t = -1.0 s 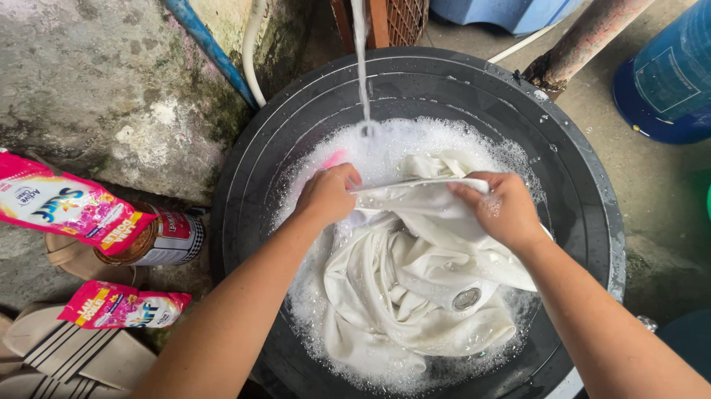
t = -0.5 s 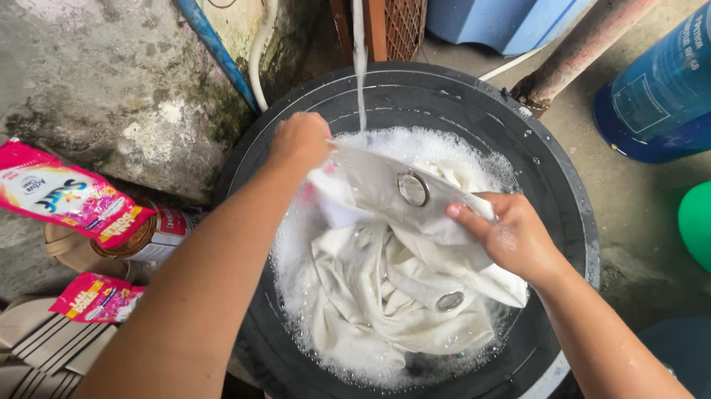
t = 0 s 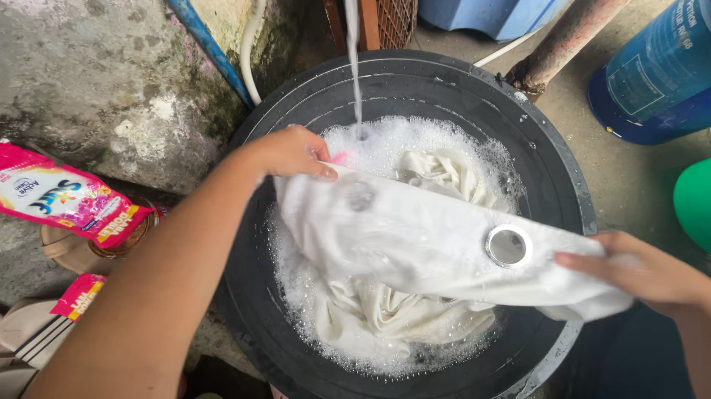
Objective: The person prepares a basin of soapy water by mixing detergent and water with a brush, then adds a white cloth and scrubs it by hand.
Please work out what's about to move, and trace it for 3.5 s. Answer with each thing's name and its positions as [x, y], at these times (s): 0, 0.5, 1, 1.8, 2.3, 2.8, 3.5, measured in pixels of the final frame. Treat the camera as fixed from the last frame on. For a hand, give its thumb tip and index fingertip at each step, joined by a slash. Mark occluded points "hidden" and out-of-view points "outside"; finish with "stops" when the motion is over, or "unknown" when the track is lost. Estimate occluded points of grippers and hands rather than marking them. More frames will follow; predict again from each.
white curtain cloth with metal eyelets: [417, 253] [415, 257] [401, 234] [375, 261] [393, 253] [388, 244] [393, 283]
left hand: [329, 187]/[328, 176] [380, 285]/[371, 234] [339, 208]/[342, 192] [347, 207]/[344, 192] [373, 281]/[365, 246] [365, 194]/[361, 165] [355, 271]/[351, 235]
right hand: [560, 259]/[559, 266] [413, 288]/[434, 230] [408, 234]/[433, 207] [403, 300]/[422, 291] [396, 257]/[416, 216] [401, 191]/[419, 179] [429, 280]/[430, 266]

